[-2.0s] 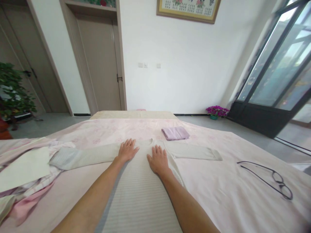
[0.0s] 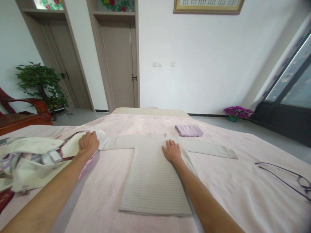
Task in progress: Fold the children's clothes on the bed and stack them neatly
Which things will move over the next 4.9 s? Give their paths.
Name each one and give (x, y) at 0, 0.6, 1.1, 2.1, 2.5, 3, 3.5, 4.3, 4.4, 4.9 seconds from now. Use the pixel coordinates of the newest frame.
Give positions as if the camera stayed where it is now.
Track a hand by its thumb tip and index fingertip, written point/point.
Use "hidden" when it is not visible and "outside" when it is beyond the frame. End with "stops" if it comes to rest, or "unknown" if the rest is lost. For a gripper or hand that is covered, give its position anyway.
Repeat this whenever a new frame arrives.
light grey striped long-sleeved child's shirt: (154, 165) (155, 166) (155, 166) (159, 169) (168, 170) (170, 168) (170, 169) (171, 168) (171, 166) (169, 167)
left hand: (98, 139)/(97, 136) (133, 151)/(134, 148) (135, 154)/(135, 155) (131, 189)/(134, 179) (149, 188)/(155, 179) (144, 148)/(147, 146) (150, 159)/(151, 153) (155, 206)/(153, 208) (155, 198)/(153, 205) (159, 193)/(159, 171)
right hand: (164, 147)/(167, 141) (164, 147)/(167, 141) (158, 147)/(159, 152) (160, 126)/(161, 124) (172, 116)/(172, 112) (174, 124)/(170, 121) (187, 138)/(186, 132) (164, 175)/(156, 177) (163, 169)/(156, 172) (149, 148)/(147, 147)

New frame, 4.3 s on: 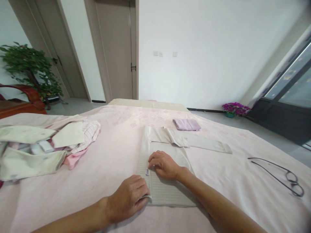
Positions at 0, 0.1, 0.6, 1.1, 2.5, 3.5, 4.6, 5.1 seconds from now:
left hand: (149, 197)/(147, 199) (149, 190)/(147, 196) (153, 184)/(154, 163) (152, 187)/(157, 164) (145, 133)/(145, 129) (145, 129)/(145, 128) (143, 126)/(144, 125) (151, 133)/(150, 128)
right hand: (159, 167)/(151, 169) (158, 162)/(151, 165) (145, 141)/(143, 139) (140, 135)/(143, 129) (171, 138)/(170, 137) (148, 180)/(144, 179) (142, 186)/(148, 187) (144, 189)/(145, 188)

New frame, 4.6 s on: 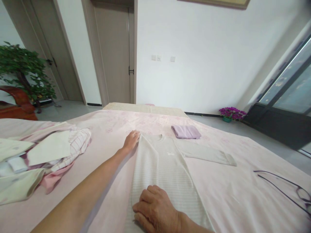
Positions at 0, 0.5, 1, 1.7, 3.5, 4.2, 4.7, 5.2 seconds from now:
light grey striped long-sleeved child's shirt: (161, 173) (161, 173) (160, 177) (160, 177) (164, 180) (163, 184) (157, 181) (156, 183)
left hand: (139, 134)/(140, 133) (148, 143)/(147, 137) (153, 167)/(153, 157) outside/(162, 202) (158, 162)/(160, 157) (148, 138)/(148, 135) (138, 129)/(136, 127) (131, 143)/(129, 140)
right hand: (136, 218)/(143, 217) (138, 222)/(139, 220) (160, 172)/(155, 168) (154, 172)/(152, 159) (191, 145)/(191, 137) (194, 189)/(193, 175) (185, 191)/(178, 173) (179, 199)/(172, 187)

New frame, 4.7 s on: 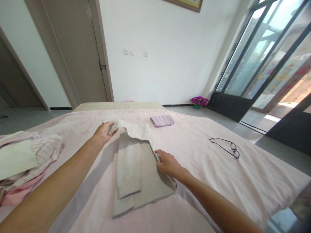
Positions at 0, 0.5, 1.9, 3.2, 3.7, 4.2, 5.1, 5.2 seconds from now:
light grey striped long-sleeved child's shirt: (138, 163) (138, 165) (141, 164) (138, 162) (138, 162) (139, 162) (140, 157) (139, 157)
left hand: (115, 124)/(113, 122) (110, 138)/(108, 136) (144, 141)/(146, 143) (165, 208)/(167, 188) (103, 138)/(95, 136) (100, 132)/(98, 133) (157, 173)/(160, 170) (157, 173)/(161, 170)
right hand: (161, 164)/(155, 153) (156, 170)/(150, 163) (162, 195)/(158, 193) (156, 174)/(152, 160) (153, 145)/(150, 138) (147, 134)/(145, 130) (149, 129)/(148, 131) (149, 129)/(148, 131)

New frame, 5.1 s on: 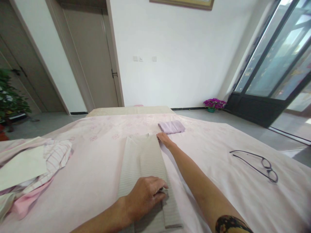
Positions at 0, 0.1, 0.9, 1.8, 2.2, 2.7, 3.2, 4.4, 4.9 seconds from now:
left hand: (163, 196)/(168, 191) (163, 195)/(168, 191) (168, 206)/(170, 203) (147, 192)/(152, 174) (145, 219)/(151, 189) (128, 172)/(132, 161) (138, 149)/(134, 141) (113, 217)/(124, 203) (107, 213)/(119, 206)
right hand: (156, 137)/(155, 139) (156, 137)/(155, 139) (156, 137)/(157, 135) (149, 169)/(148, 156) (148, 187)/(147, 169) (153, 164)/(151, 153) (146, 143)/(150, 136) (162, 185)/(155, 178) (173, 191)/(163, 189)

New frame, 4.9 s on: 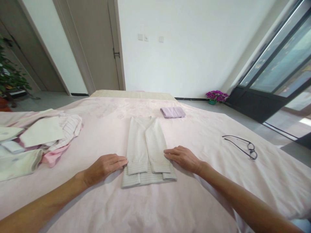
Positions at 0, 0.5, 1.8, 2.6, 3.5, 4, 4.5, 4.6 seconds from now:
light grey striped long-sleeved child's shirt: (147, 146) (147, 146) (146, 135) stops
left hand: (120, 166)/(129, 163) (121, 165)/(130, 162) (132, 133)/(130, 138) (135, 127)/(130, 131) (139, 129)/(137, 129) (135, 125)/(134, 127) (134, 129)/(135, 129) (130, 133)/(136, 131)
right hand: (172, 157)/(164, 157) (171, 159)/(163, 157) (163, 133)/(163, 138) (161, 127)/(163, 127) (161, 128)/(159, 128) (159, 127)/(159, 128) (161, 128)/(159, 127) (165, 134)/(158, 131)

